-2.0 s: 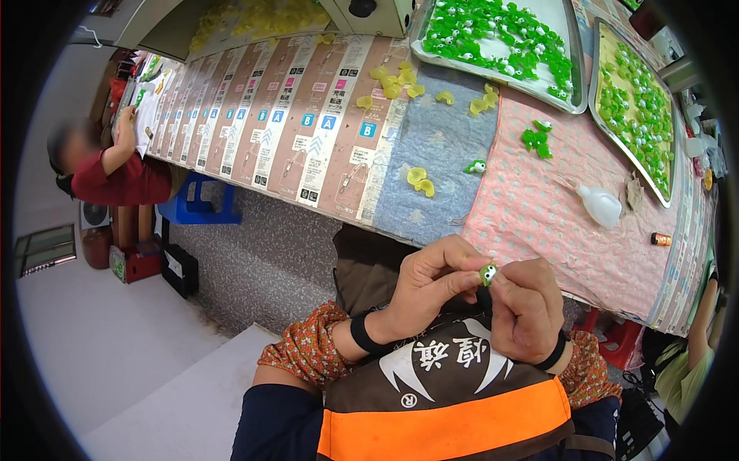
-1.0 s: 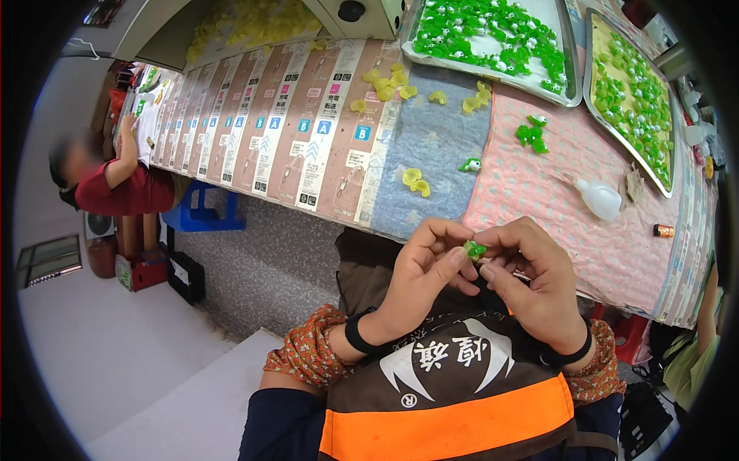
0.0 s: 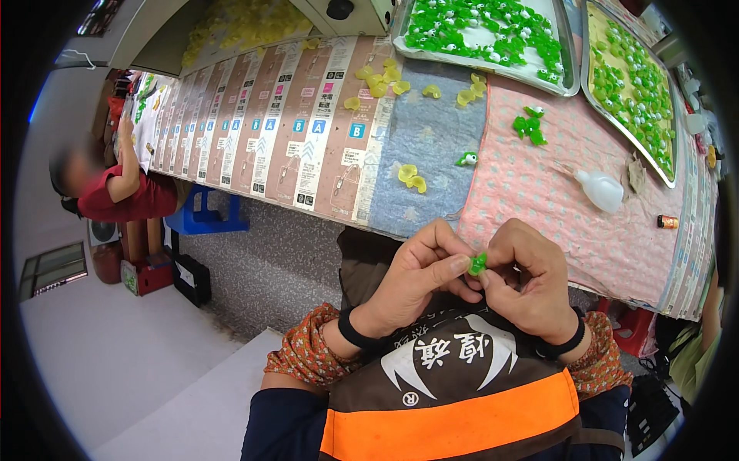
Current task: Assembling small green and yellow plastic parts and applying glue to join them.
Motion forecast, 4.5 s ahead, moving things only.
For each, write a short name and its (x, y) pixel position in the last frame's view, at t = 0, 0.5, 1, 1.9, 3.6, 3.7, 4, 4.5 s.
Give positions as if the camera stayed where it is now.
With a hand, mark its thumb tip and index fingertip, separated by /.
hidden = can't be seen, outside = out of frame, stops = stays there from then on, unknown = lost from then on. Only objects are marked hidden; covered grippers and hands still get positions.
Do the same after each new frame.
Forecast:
green toy figure with yellow shell: (477, 264) (477, 270) (268, 280) (268, 280) (268, 280) (268, 280) (293, 268) hidden
left hand: (462, 256)/(463, 253) (462, 259)/(459, 257) (473, 272)/(471, 263) (458, 302)/(467, 293) (277, 283)/(276, 282) (284, 278)/(282, 278) (300, 267)/(294, 270) (299, 255)/(301, 258)
right hand: (485, 274)/(496, 271) (482, 279)/(492, 276) (476, 300)/(471, 295) (483, 268)/(469, 258) (223, 198)/(209, 179) (217, 208)/(203, 191) (211, 249)/(200, 232) (220, 212)/(208, 192)

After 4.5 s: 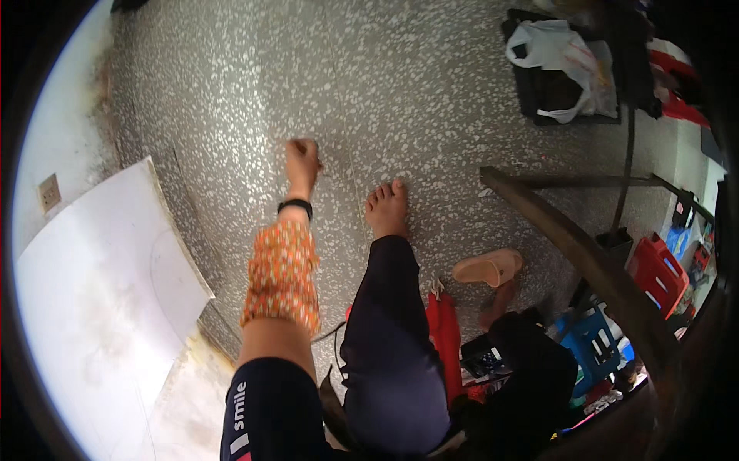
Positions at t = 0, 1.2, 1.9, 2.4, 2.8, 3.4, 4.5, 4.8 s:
left hand: (319, 138)/(313, 141) outside outside outside outside outside outside outside
right hand: (647, 282)/(706, 188) outside outside outside outside outside outside outside

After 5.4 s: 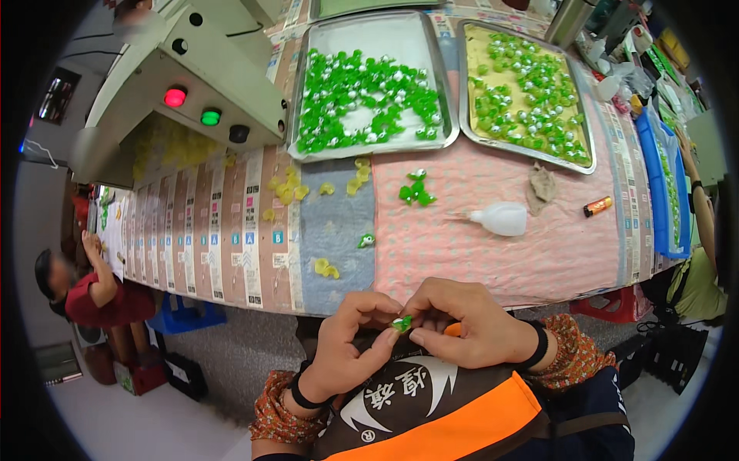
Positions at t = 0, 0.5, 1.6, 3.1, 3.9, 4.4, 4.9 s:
green toy figure with yellow shell: (402, 324) (558, 193) hidden hidden hidden hidden hidden
white plastic glue bottle: (502, 219) (502, 219) (502, 219) (502, 219) (502, 219) (502, 220) (555, 187)
left hand: (394, 333)/(389, 304) (391, 304)/(397, 288) (370, 299)/(380, 293) (368, 295)/(376, 292) (318, 263)/(325, 275) (312, 267)/(296, 256) (317, 271)/(319, 270)
right hand: (414, 337)/(416, 322) (568, 200)/(570, 189) (592, 121)/(587, 110) (589, 139)/(590, 137) (541, 237)/(543, 205) (512, 232)/(499, 200) (551, 192)/(560, 174)

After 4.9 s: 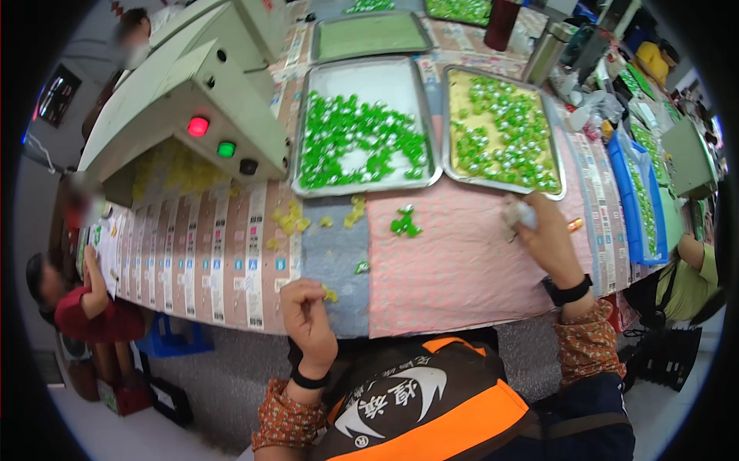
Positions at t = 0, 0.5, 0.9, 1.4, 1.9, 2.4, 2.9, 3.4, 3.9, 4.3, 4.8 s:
white plastic glue bottle: (524, 214) (427, 262) (463, 260) (462, 272) (441, 293) (411, 295) (404, 307) (401, 311) (391, 319) (388, 325) (418, 334)
crumpled beige rag: (509, 216) (415, 274) (409, 280) (386, 286) stops
yellow plastic shell piece: (330, 296) (330, 296) (330, 296) (330, 296) (331, 297) (355, 315) (381, 335) (381, 334) (378, 338) (377, 345) (361, 337)
left hand: (316, 296)/(319, 294) (400, 304)/(416, 287) (392, 312)/(402, 287) (286, 297)/(283, 286) (330, 296)/(331, 286) (364, 312)/(363, 302) (377, 342)/(383, 321) (383, 341)/(388, 320) (367, 335)/(377, 325) (367, 342)/(376, 334) (356, 343)/(352, 324)
right hand: (521, 219)/(528, 203) (424, 272)/(427, 251) (451, 273)/(458, 251) (448, 288)/(450, 255) (437, 306)/(433, 276) (389, 321)/(396, 276) (387, 328)/(392, 298) (387, 327)/(392, 300) (386, 326)/(382, 302) (388, 338)/(373, 315) (412, 349)/(407, 318)

